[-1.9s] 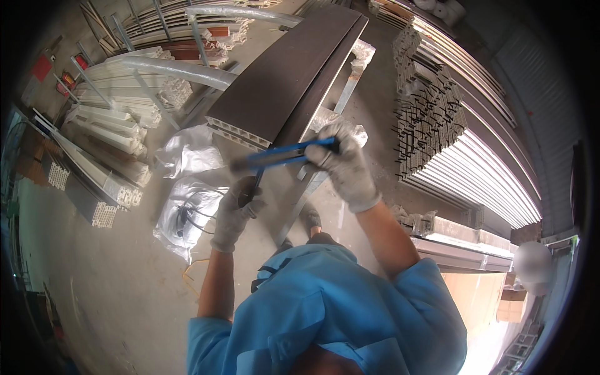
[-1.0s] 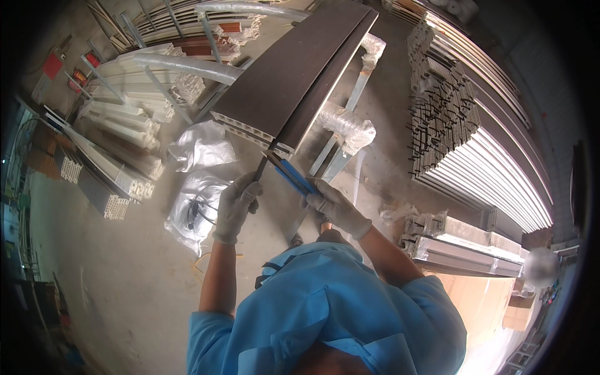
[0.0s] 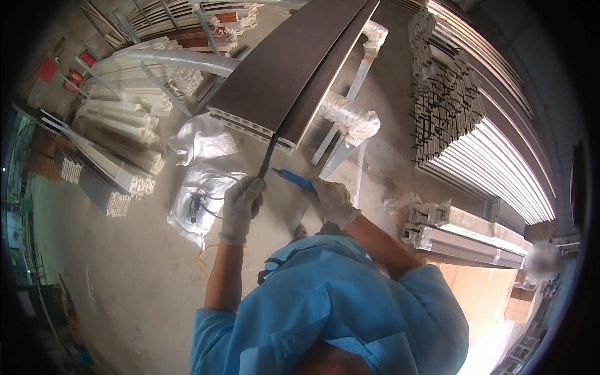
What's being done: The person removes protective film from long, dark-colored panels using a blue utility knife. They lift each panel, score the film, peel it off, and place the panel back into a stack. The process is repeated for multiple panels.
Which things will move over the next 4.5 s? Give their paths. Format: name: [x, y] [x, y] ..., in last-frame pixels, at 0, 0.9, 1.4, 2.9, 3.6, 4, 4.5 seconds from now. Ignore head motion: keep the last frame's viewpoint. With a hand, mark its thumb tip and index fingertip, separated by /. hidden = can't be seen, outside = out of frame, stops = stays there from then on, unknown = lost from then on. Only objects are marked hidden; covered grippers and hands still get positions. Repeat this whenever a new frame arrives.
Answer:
blue utility knife: [296, 180] [373, 150] [434, 112] outside outside outside outside
long dark brown panel: [297, 64] [297, 64] [297, 64] [319, 70] [267, 51] [242, 71] [241, 87]
black rubber seal strip: [319, 66] [319, 54] [319, 54] [354, 72] [293, 60] [260, 75] [256, 101]
black rubber seal strip: [204, 205] [238, 184] [256, 170] [194, 194] [82, 220] [104, 205] [159, 198]
left hand: [259, 185]/[265, 187] [191, 175]/[198, 173] [189, 138]/[190, 141] [197, 185]/[206, 187] [90, 204]/[94, 213] [109, 192]/[112, 201] [135, 183]/[140, 188]
right hand: [306, 194]/[313, 188] [377, 163]/[377, 159] [426, 114]/[427, 112] outside/[359, 0] outside outside outside

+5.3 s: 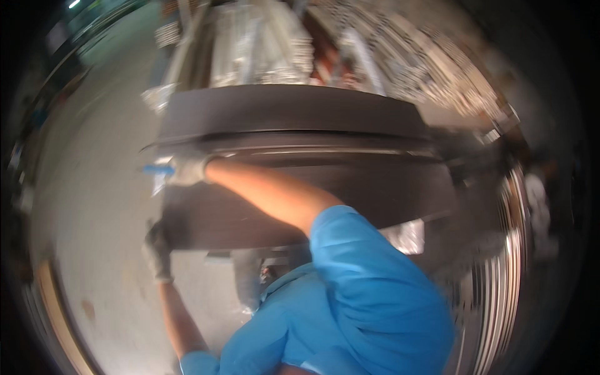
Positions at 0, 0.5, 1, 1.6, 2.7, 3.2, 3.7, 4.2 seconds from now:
blue utility knife: [161, 170] [387, 153] [483, 185] [471, 165] [460, 177] [472, 182] [474, 163] [437, 156]
black rubber seal strip: [106, 190] [99, 210] [186, 151] [365, 162] [402, 158] [379, 155] [395, 152] [388, 157]
left hand: [158, 225]/[160, 224] [76, 196]/[76, 187] [147, 117]/[145, 114] [415, 165]/[418, 159] [432, 163]/[430, 162] [418, 157]/[416, 151] [426, 150]/[424, 149] [425, 161]/[424, 157]
right hand: [167, 182]/[174, 169] [385, 160]/[386, 158] [474, 186]/[474, 190] [462, 167]/[456, 164] [462, 178]/[457, 168] [477, 182]/[472, 172] [467, 163]/[467, 160] [434, 163]/[430, 160]

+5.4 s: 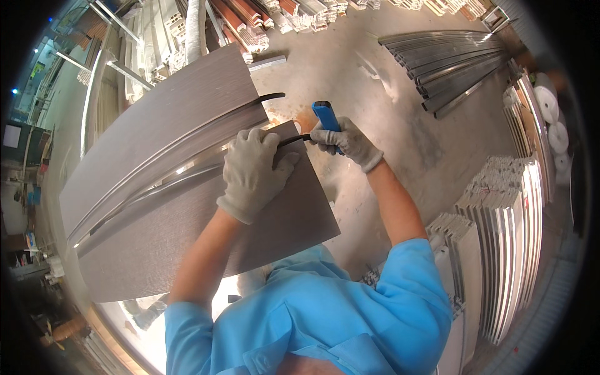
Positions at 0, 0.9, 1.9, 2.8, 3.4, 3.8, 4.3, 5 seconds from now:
blue utility knife: [327, 122] [327, 130] [314, 108] [302, 134] [246, 157] [352, 107] [204, 174] [203, 172]
black rubber seal strip: [183, 178] [196, 173] [183, 195] [174, 196] [178, 197] [181, 197] [171, 197] [139, 210]
left hand: [295, 157]/[277, 140] [308, 161]/[296, 140] [156, 201]/[155, 200] [163, 203]/[160, 205] [158, 204]/[158, 206] [161, 202]/[159, 205] [169, 194]/[163, 199] [95, 238]/[93, 236]
right hand: [313, 132]/[314, 142] [314, 136]/[311, 146] [313, 116]/[312, 107] [309, 143]/[292, 128] [258, 159]/[242, 150] [351, 116]/[343, 100] [208, 178]/[201, 167] [205, 178]/[198, 166]

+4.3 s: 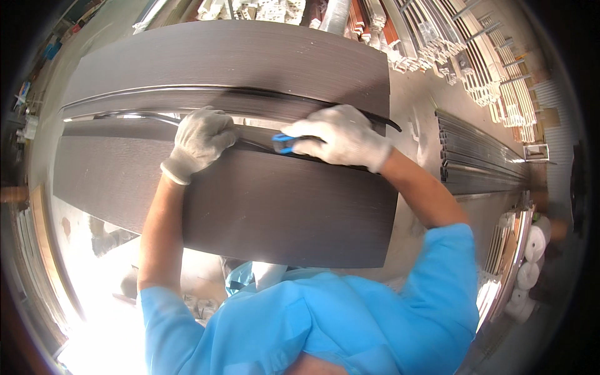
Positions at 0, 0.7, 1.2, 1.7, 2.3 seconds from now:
blue utility knife: [293, 142] [292, 140] [297, 142] [203, 126] [197, 116]
black rubber seal strip: [239, 141] [187, 130] [183, 133] [166, 135] [130, 124]
left hand: [236, 136]/[223, 136] [100, 126]/[100, 122] [124, 122]/[116, 129] [125, 121]/[119, 126] [104, 133]/[105, 124]
right hand: [298, 150]/[293, 133] [293, 148]/[288, 130] [299, 151]/[294, 132] [204, 132]/[200, 116] [192, 125]/[192, 111]

